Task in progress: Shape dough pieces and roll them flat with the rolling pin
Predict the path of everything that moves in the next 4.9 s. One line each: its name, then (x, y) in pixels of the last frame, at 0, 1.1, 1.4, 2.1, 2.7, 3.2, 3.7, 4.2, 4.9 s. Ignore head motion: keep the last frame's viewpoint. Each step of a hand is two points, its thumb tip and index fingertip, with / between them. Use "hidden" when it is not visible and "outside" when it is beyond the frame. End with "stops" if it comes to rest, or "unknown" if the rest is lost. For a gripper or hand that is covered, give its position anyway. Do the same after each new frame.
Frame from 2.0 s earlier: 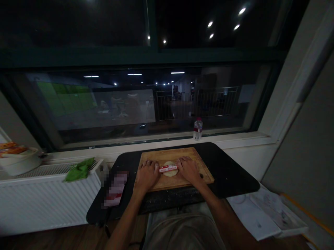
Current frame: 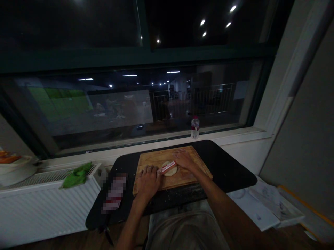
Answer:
rolling pin with red and white label: (168, 167) (167, 169) (168, 163) (171, 157) (169, 163) (168, 162) (167, 165) (166, 165) (165, 168)
left hand: (159, 171)/(158, 169) (156, 167)/(158, 162) (154, 163)/(156, 158) (171, 173)/(167, 163) (155, 161)/(155, 161) (156, 159)/(155, 159) (156, 161)/(156, 152) (157, 161)/(160, 156) (155, 164)/(156, 161)

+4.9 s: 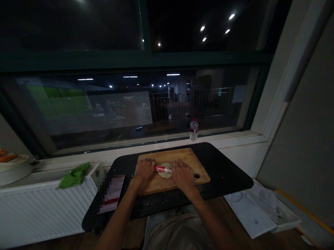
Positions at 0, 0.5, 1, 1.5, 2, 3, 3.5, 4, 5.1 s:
left hand: (153, 165)/(154, 163) (152, 168)/(152, 168) (152, 168)/(152, 167) (152, 167)/(152, 167) (151, 168)/(152, 166) (154, 163)/(152, 159) (153, 166)/(153, 163) (153, 174)/(151, 169) (153, 172)/(154, 170)
right hand: (174, 166)/(175, 161) (173, 169)/(173, 165) (173, 173)/(172, 167) (173, 174)/(173, 168) (172, 170)/(172, 166) (171, 156)/(170, 155) (167, 165)/(167, 159) (171, 162)/(171, 163) (175, 169)/(175, 168)

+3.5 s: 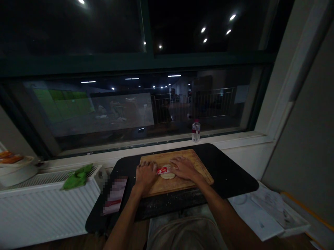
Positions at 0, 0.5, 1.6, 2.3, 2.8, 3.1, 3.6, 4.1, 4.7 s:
rolling pin with red and white label: (165, 169) (165, 176) (167, 178) (167, 178) (165, 173) stops
left hand: (155, 168)/(156, 164) (155, 175)/(154, 170) (156, 173)/(157, 172) (155, 173)/(156, 171) (155, 170)/(155, 164) (163, 175)/(157, 163) (164, 178)/(159, 164) (166, 177)/(159, 165) (166, 177)/(159, 167)
right hand: (169, 167)/(170, 161) (174, 164)/(174, 164) (177, 170)/(177, 170) (177, 170)/(177, 170) (174, 164)/(175, 160) (169, 167)/(170, 159) (171, 178)/(168, 164) stops

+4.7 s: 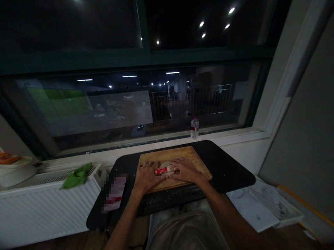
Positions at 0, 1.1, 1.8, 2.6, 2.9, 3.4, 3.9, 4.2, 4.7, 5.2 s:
rolling pin with red and white label: (164, 170) (165, 172) (167, 174) (166, 165) (165, 164) (164, 162) (165, 163) (165, 166) (165, 169) (164, 171)
left hand: (166, 174)/(159, 164) (158, 171)/(160, 166) (159, 172)/(159, 166) (156, 161)/(158, 156) (157, 161)/(157, 155) (155, 158)/(154, 155) (156, 161)/(154, 157) (156, 164)/(154, 159) stops
right hand: (172, 175)/(168, 162) (173, 167)/(171, 162) (174, 174)/(172, 165) (171, 157)/(171, 154) (170, 154)/(170, 153) (171, 152)/(173, 153) (171, 153)/(173, 153) (173, 156)/(173, 157) (175, 163)/(176, 165) (173, 170)/(174, 165)

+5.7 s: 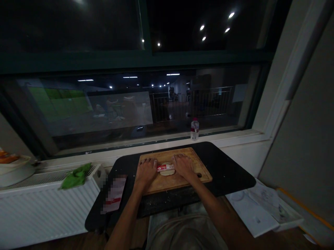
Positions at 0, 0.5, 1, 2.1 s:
right hand: (173, 157)/(174, 159) (171, 152)/(171, 154) (173, 155)/(172, 156) (176, 169)/(177, 162)

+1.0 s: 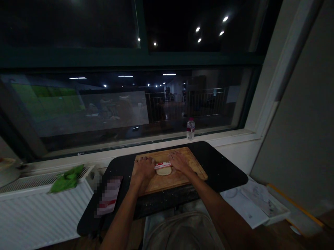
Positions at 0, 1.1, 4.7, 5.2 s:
left hand: (154, 164)/(154, 163) (155, 165)/(156, 164) (158, 160)/(158, 157) (159, 161)/(157, 159)
right hand: (170, 155)/(169, 156) (173, 168)/(174, 162) (174, 156)/(173, 155) (175, 157)/(173, 156)

